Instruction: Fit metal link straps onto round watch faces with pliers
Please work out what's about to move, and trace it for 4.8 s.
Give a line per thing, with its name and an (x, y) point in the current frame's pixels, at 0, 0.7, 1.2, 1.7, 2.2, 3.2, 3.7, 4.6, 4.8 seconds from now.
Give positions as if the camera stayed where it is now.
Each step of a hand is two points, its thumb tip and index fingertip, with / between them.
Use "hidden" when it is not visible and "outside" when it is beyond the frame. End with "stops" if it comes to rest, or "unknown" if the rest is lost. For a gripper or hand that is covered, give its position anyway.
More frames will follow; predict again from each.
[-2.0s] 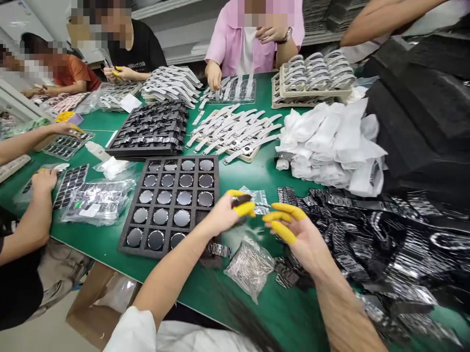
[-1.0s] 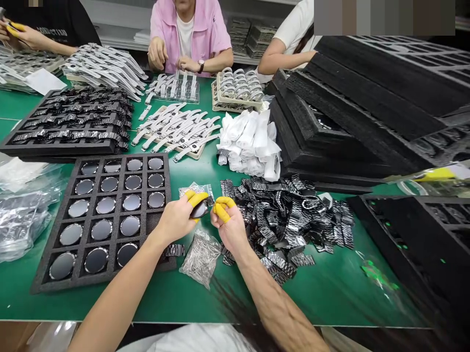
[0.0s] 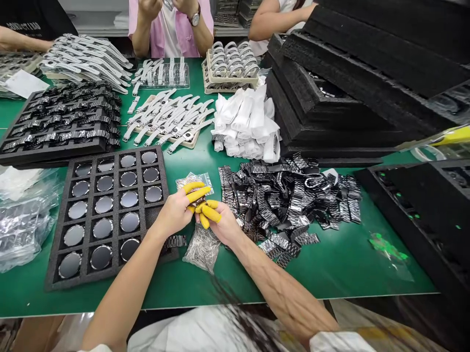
round watch with black link strap: (198, 201) (201, 201) (200, 203) (190, 199) (167, 214) (158, 216) stops
black metal link strap: hidden hidden hidden hidden hidden (247, 186) (224, 187) (199, 180) (199, 185)
left hand: (189, 205)/(209, 191) (190, 205)/(210, 192) (204, 208)/(215, 198) (189, 190)/(191, 175) (152, 216)/(168, 207) (181, 199)/(182, 183) (218, 176)/(222, 191) (202, 169)/(211, 168) (208, 171)/(210, 171)
right hand: (204, 207)/(200, 216) (206, 202)/(203, 211) (206, 203)/(205, 211) (202, 205)/(203, 207) (190, 217)/(175, 211) (237, 184)/(243, 182) (222, 194)/(225, 182) (210, 233)/(211, 238) (210, 232)/(215, 235)

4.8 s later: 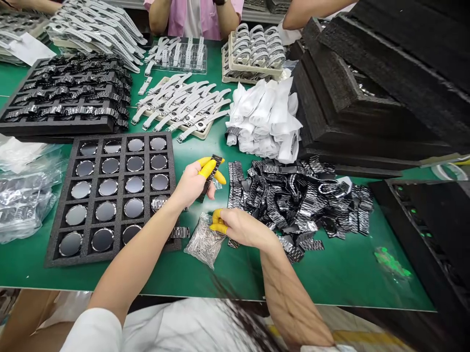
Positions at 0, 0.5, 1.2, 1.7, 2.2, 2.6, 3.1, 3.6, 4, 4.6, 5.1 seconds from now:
round watch face: (159, 182) (159, 182) (159, 182) (159, 182) (157, 178) (183, 152) (218, 186) (216, 189) (220, 189) (221, 190) (221, 183)
black metal link strap: (210, 176) (225, 194) (230, 192) (225, 199) (229, 206) (224, 208) (224, 200) (216, 205) (218, 204) (221, 208) (228, 200)
left hand: (223, 162)/(223, 162) (236, 184)/(227, 189) (239, 188)/(241, 193) (204, 174)/(204, 170) (157, 183)/(157, 183) (184, 159)/(177, 155) (211, 192)/(228, 180) (202, 191)/(229, 180) (204, 189)/(229, 179) (222, 193)/(237, 185) (220, 185)/(227, 178)
right hand: (214, 225)/(219, 229) (240, 194)/(240, 195) (236, 189)/(243, 186) (256, 187)/(248, 187) (253, 184)/(237, 189) (233, 187)/(223, 195) (221, 191)/(218, 200) (219, 192)/(218, 202) (227, 189)/(221, 200) (230, 186)/(223, 198) (239, 186)/(223, 189)

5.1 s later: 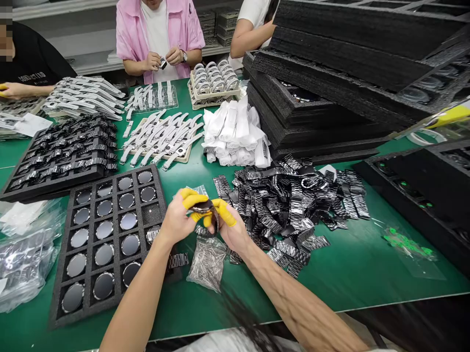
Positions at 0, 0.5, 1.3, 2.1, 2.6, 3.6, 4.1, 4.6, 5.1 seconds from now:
round watch face: (201, 206) (203, 210) (178, 196) (197, 205) (202, 211) (202, 210) (204, 209) (202, 211) (190, 204)
black metal link strap: (212, 221) (215, 215) (187, 210) (206, 202) (213, 207) (206, 222) (206, 223) (207, 226) (203, 207)
left hand: (203, 207)/(207, 200) (213, 215)/(208, 205) (195, 195)/(192, 196) (197, 211)/(203, 191) (204, 218)/(213, 201) (193, 214)/(214, 199) (195, 214)/(214, 198) (208, 214)/(217, 205) (192, 195)/(189, 186)
right hand: (217, 206)/(207, 210) (216, 201)/(214, 198) (210, 235)/(211, 241) (217, 200)/(219, 202) (217, 199)/(219, 198) (202, 219)/(201, 226) (208, 210)/(208, 219) (209, 209)/(209, 217) (206, 210)/(207, 210)

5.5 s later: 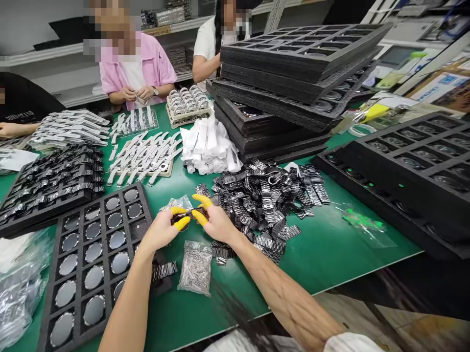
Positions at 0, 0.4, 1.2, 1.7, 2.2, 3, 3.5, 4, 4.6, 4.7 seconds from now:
round watch face: (180, 218) (141, 216) (137, 225) (138, 227) stops
black metal link strap: (197, 212) (153, 214) (152, 220) stops
black metal link strap: hidden hidden (220, 189) (236, 171) (193, 218) (167, 211) (172, 208) (190, 206) (194, 209) (194, 209)
left hand: (188, 218)/(188, 212) (141, 221)/(147, 211) (143, 230)/(145, 220) (168, 217)/(170, 203) (202, 225)/(207, 212) (165, 195)/(179, 196) (174, 196)/(184, 193) (192, 206)/(196, 205) (197, 212)/(201, 209) (197, 212)/(201, 208)
right hand: (192, 214)/(191, 198) (216, 196)/(216, 191) (214, 197)/(217, 189) (239, 185)/(234, 170) (210, 228)/(193, 214) (199, 252)/(203, 257) (192, 244)/(199, 246) (197, 211)/(199, 206) stops

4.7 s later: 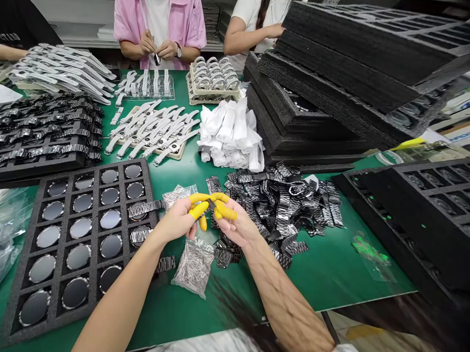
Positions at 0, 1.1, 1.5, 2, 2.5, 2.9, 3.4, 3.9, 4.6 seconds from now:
round watch face: (135, 190) (135, 191) (131, 193) (187, 197) (197, 210) stops
black metal link strap: (209, 203) (203, 223) (201, 230) (201, 230) (198, 230) (197, 231) (197, 230) (198, 232) (203, 233)
left hand: (213, 209)/(213, 203) (137, 195)/(137, 194) (130, 190)/(130, 187) (195, 196)/(188, 193) (196, 215)/(214, 201) (196, 212)/(214, 203) (195, 212)/(212, 202) (193, 212)/(213, 200) (203, 218)/(215, 206)
right hand: (219, 206)/(212, 198) (215, 212)/(211, 209) (206, 217)/(200, 219) (203, 213)/(196, 218) (201, 217)/(201, 224) (202, 215)/(203, 222) (203, 214)/(204, 222) (206, 210)/(205, 219) (206, 211)/(203, 220)

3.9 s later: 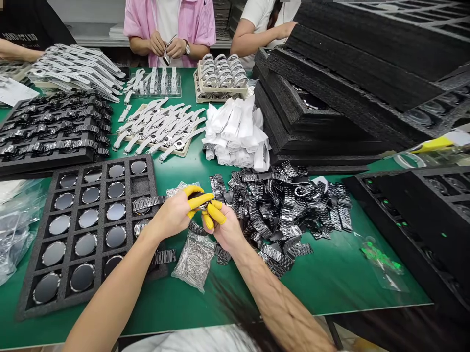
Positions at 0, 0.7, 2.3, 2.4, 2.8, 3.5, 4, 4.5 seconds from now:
round watch face: (201, 204) (202, 205) (166, 188) (172, 191) (195, 204) (194, 210) (195, 206) (199, 208)
black metal link strap: (198, 227) (203, 228) (177, 201) (180, 204) (205, 200) (208, 207) (200, 217) (202, 219)
left hand: (195, 207)/(215, 197) (204, 214)/(216, 203) (184, 183)/(187, 184) (190, 189)/(190, 187) (204, 209)/(207, 195) (211, 220)/(213, 207) (191, 208)/(208, 196) (188, 212)/(210, 197)
right hand: (208, 206)/(206, 215) (207, 206)/(204, 216) (206, 230)/(202, 237) unknown

